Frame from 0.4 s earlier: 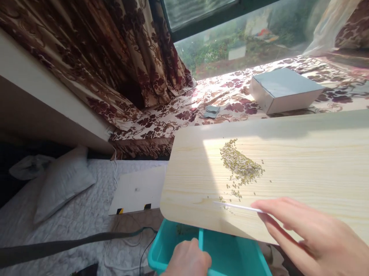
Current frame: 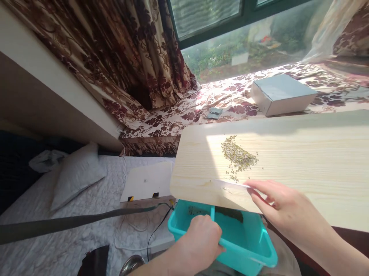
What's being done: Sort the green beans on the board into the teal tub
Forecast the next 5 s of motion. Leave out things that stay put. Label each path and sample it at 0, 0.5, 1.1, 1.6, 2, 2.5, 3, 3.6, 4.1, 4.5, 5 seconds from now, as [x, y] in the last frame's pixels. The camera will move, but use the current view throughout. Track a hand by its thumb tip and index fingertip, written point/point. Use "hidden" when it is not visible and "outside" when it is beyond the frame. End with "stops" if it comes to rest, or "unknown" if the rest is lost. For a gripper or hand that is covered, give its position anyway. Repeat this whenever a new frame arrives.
teal divided plastic tub: [219, 234] [225, 235] [222, 236] [232, 249] [232, 247] [217, 245] [213, 242] [211, 238] stops
translucent plastic scraper: [235, 184] [235, 201] [243, 197] [250, 191] [242, 189] [242, 189] [228, 192] [218, 189] [219, 189] [221, 192] [218, 196]
left hand: [221, 249]/[214, 243] [232, 262]/[225, 256] [233, 267]/[224, 261] outside/[227, 274] outside/[227, 273] outside/[217, 270] [212, 267]/[212, 265] [223, 270]/[212, 261] [224, 268]/[212, 261] stops
right hand: [252, 186]/[241, 184] [253, 206]/[241, 198] [266, 201]/[254, 194] [270, 198]/[258, 191] [261, 192]/[251, 187] [261, 194]/[250, 189] [242, 202]/[233, 193] [236, 189]/[227, 186] [234, 188]/[228, 186] [238, 192]/[229, 190] [235, 195]/[227, 193]

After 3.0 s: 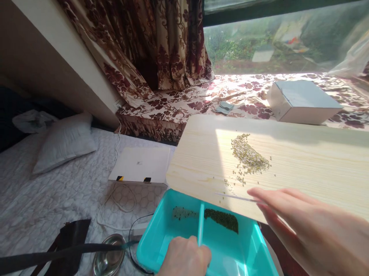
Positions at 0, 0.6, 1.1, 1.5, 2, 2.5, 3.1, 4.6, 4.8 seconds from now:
teal divided plastic tub: [205, 242] [205, 239] [206, 240] [206, 239] [206, 240] [205, 238] [206, 238] [199, 235] [198, 235]
translucent plastic scraper: [242, 197] [231, 191] [229, 191] [231, 195] [227, 199] [230, 206] [249, 188] [239, 197] [233, 200]
left hand: [202, 268]/[201, 265] [215, 275]/[203, 262] [217, 273]/[203, 263] [217, 272]/[203, 262] [216, 271]/[203, 263] [216, 268]/[202, 261] [216, 268]/[203, 261] [207, 263]/[194, 259] [206, 263]/[194, 258]
right hand: [261, 213]/[248, 199] [258, 197]/[242, 190] [252, 194]/[239, 190] [256, 199]/[242, 194] [251, 202]/[239, 197] [255, 214]/[250, 217] [268, 197]/[258, 188] [263, 209]/[253, 204] [254, 210]/[245, 206]

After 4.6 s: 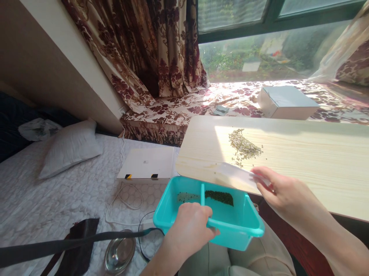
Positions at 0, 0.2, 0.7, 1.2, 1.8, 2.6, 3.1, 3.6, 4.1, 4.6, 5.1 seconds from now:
teal divided plastic tub: [208, 211] [207, 211] [211, 213] [211, 213] [197, 209] [194, 209] [238, 223] [239, 224] [242, 224] [241, 224] [238, 222]
translucent plastic scraper: [238, 174] [234, 176] [241, 161] [233, 163] [220, 166] [219, 178] [257, 173] [251, 179] [249, 181] [240, 188] [243, 173]
left hand: [216, 232]/[205, 229] [215, 231]/[205, 228] [220, 234]/[206, 230] [220, 235]/[207, 230] [204, 227]/[193, 225] [202, 229]/[191, 226] [245, 256]/[230, 241] [248, 257]/[234, 242] [253, 256]/[237, 241] [252, 255]/[236, 240] [249, 253]/[233, 238]
right hand: [257, 178]/[250, 178] [250, 180]/[244, 180] [257, 164]/[251, 160] [246, 165]/[242, 161] [235, 165]/[229, 163] [239, 180]/[231, 178] [278, 178]/[268, 172] [273, 182]/[262, 177] [267, 185]/[258, 182] [258, 192]/[249, 189] [258, 175]/[250, 172]

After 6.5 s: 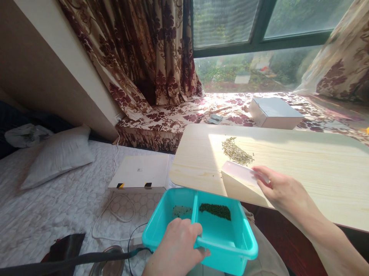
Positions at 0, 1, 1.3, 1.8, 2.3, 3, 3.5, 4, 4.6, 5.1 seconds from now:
teal divided plastic tub: [199, 228] [198, 228] [198, 227] [198, 227] [198, 227] [197, 226] [198, 227] [234, 234] [240, 236] [216, 231]
translucent plastic scraper: [241, 174] [239, 177] [245, 182] [238, 177] [235, 178] [233, 178] [235, 185] [243, 178] [225, 197] [257, 174]
left hand: [206, 254]/[197, 244] [205, 251]/[195, 242] [205, 251]/[196, 242] [205, 252]/[196, 242] [205, 250]/[196, 241] [205, 251]/[194, 241] [206, 249]/[195, 241] [239, 265]/[225, 250] [249, 263]/[237, 248] [224, 260]/[211, 248]
right hand: [258, 174]/[251, 171] [257, 178]/[249, 175] [263, 184]/[255, 180] [255, 180]/[248, 177] [251, 177]/[243, 173] [251, 178]/[243, 174] [253, 188]/[246, 185] [263, 184]/[254, 178] [246, 201]/[233, 199] [276, 177]/[267, 174]

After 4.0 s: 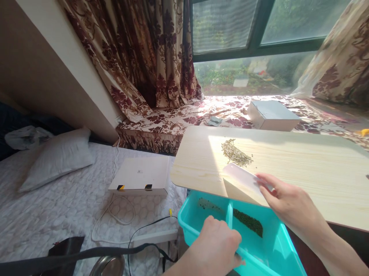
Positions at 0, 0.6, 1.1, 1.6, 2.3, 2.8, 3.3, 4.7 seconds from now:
teal divided plastic tub: [235, 234] [241, 236] [217, 231] [215, 232] [212, 231] [211, 231] [208, 230] [218, 235]
translucent plastic scraper: [244, 178] [226, 197] [257, 174] [243, 180] [254, 185] [249, 187] [245, 203] [248, 182]
left hand: [241, 265]/[227, 250] [251, 263]/[239, 248] [226, 260]/[213, 248] [225, 258]/[210, 246] [221, 257]/[208, 246] [219, 257]/[206, 246] [217, 257]/[205, 245] [229, 262]/[213, 250]
right hand: [263, 184]/[255, 179] [247, 200]/[235, 199] [276, 177]/[268, 174] [262, 184]/[252, 179] [274, 188]/[265, 184] [267, 189]/[258, 184] [266, 202]/[256, 198] [268, 185]/[258, 180]

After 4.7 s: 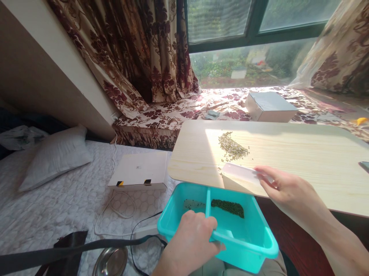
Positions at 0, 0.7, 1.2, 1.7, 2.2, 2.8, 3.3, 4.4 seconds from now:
teal divided plastic tub: [214, 225] [214, 224] [211, 223] [228, 226] [234, 229] [219, 225] [213, 224] [207, 222]
translucent plastic scraper: [243, 173] [241, 174] [239, 180] [244, 173] [240, 171] [240, 173] stops
left hand: [225, 248]/[210, 238] [224, 248]/[210, 238] [220, 248]/[208, 237] [236, 248]/[222, 236] [244, 254]/[229, 240] [229, 251]/[214, 237] [221, 249]/[208, 238] [214, 245]/[204, 237]
right hand: [262, 175]/[252, 171] [260, 176]/[250, 172] [256, 180]/[246, 176] [265, 179]/[255, 173] [257, 173]/[249, 169] [261, 176]/[251, 169] [255, 176]/[245, 172] [259, 177]/[248, 171]

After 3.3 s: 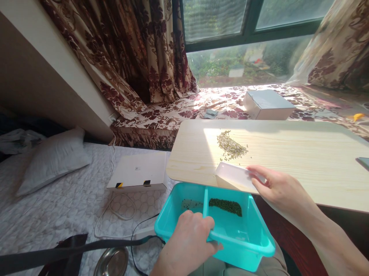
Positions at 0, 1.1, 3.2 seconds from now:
left hand: [221, 249]/[208, 238] [214, 245]/[204, 237] [217, 246]/[204, 236]

